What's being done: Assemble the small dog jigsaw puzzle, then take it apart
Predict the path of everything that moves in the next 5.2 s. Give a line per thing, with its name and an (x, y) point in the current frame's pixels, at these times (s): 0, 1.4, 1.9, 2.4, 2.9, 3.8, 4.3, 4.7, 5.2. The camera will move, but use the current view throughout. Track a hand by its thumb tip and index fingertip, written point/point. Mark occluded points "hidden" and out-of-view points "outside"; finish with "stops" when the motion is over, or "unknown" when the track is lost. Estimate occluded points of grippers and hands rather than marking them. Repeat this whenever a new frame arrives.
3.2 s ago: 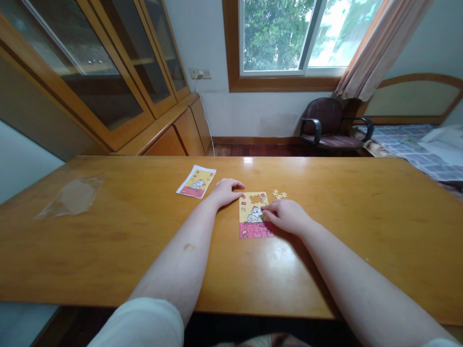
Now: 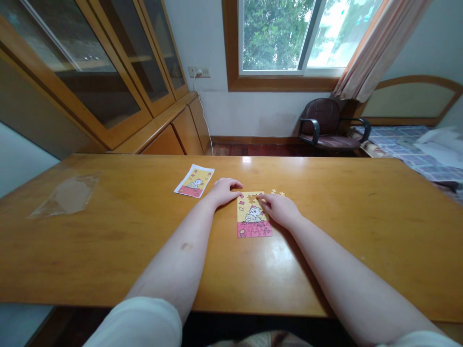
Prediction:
right hand: (261, 201)/(258, 199) (259, 203)/(256, 200) (259, 203)/(257, 201) (261, 203)/(262, 202) (263, 201)/(259, 197) (260, 208)/(257, 212) (259, 201)/(258, 201) stops

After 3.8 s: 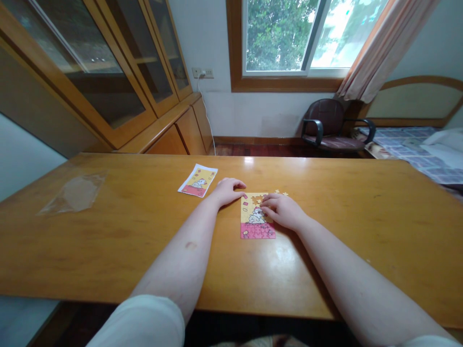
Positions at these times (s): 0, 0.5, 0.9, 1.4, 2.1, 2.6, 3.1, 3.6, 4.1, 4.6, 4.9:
yellow jigsaw piece: hidden hidden hidden hidden (280, 197) (279, 196) (280, 196) (281, 196) (283, 196) (263, 204) (261, 206)
right hand: (263, 208)/(260, 213) (263, 201)/(261, 201) (263, 201)/(260, 201) (266, 203)/(259, 203) (288, 190)/(285, 188) (279, 192)/(280, 191) (279, 193)/(275, 193) (280, 195)/(280, 196) (284, 198)/(284, 199) (264, 205)/(266, 205) (262, 208)/(261, 211)

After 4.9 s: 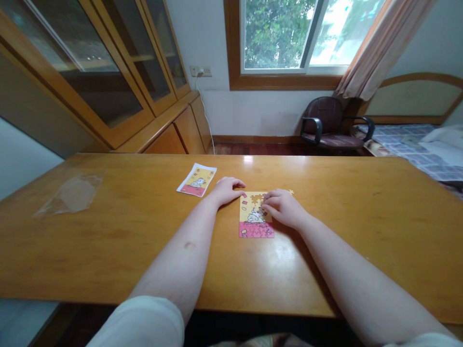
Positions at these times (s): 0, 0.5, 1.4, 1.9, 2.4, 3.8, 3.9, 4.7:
yellow jigsaw piece: (292, 192) (292, 192) (292, 192) (292, 192) (292, 192) (265, 200) (262, 201) (259, 199)
right hand: (262, 207)/(261, 210) (259, 212)/(255, 207) (257, 214)/(254, 204) (257, 212)/(255, 203) (256, 212)/(254, 205) (269, 200)/(268, 199) (266, 201)/(263, 200) (259, 210)/(257, 200)

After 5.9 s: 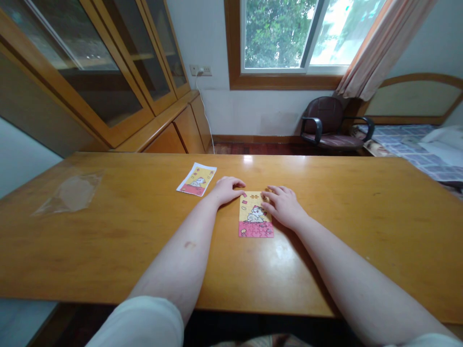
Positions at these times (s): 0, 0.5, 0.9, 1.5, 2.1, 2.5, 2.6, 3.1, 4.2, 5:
yellow jigsaw piece: hidden (275, 195) (270, 196) (258, 204) (254, 199) (254, 197) (254, 197) (254, 197) (253, 197) hidden
right hand: (264, 202)/(263, 193) (278, 196)/(276, 198) (273, 197)/(271, 199) (260, 207)/(259, 210) (257, 211)/(254, 201) (256, 213)/(253, 199) stops

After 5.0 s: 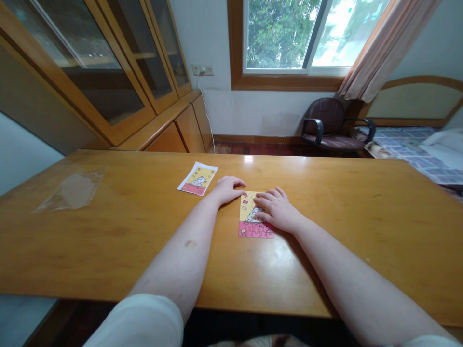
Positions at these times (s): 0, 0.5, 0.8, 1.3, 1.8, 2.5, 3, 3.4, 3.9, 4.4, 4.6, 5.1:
small dog jigsaw puzzle: (255, 215) (255, 215) (255, 215) (255, 215) (255, 215) (255, 215) (257, 209) (258, 202) (257, 197) (257, 197) stops
left hand: (245, 193)/(245, 187) (245, 193)/(245, 187) (245, 192)/(245, 187) (244, 192)/(245, 187) (244, 192)/(245, 187) (245, 192)/(245, 187) (245, 190)/(246, 187) (244, 189)/(246, 187) (248, 197)/(250, 182) (253, 200)/(253, 183) (247, 192)/(246, 177) (238, 195)/(234, 181)
right hand: (255, 214)/(252, 201) (255, 214)/(254, 197) (255, 213)/(255, 196) (254, 213)/(255, 196) (253, 213)/(254, 196) (254, 211)/(256, 198) (256, 215)/(258, 192) (256, 213)/(259, 191) (256, 213)/(261, 187) (259, 202)/(265, 182) (264, 197)/(272, 179) (271, 199)/(278, 184)

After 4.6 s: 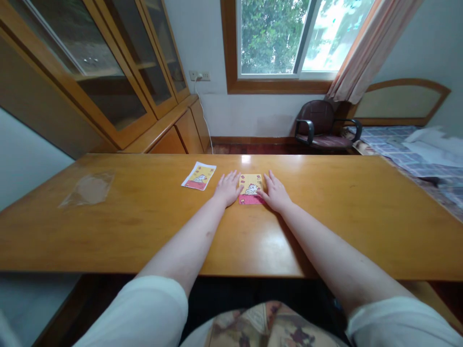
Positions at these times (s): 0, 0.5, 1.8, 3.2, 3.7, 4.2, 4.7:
small dog jigsaw puzzle: (251, 189) (250, 189) (250, 190) (250, 193) (252, 199) stops
left hand: (243, 188)/(241, 175) (235, 191)/(231, 179) (246, 207)/(248, 188) (241, 188)/(242, 180) (253, 214)/(254, 194) (250, 202)/(254, 199) (244, 192)/(250, 190)
right hand: (258, 191)/(264, 175) (263, 193)/(270, 180) (257, 209)/(256, 187) (261, 190)/(259, 187) (253, 212)/(253, 191) (258, 199)/(255, 198) (267, 192)/(258, 186)

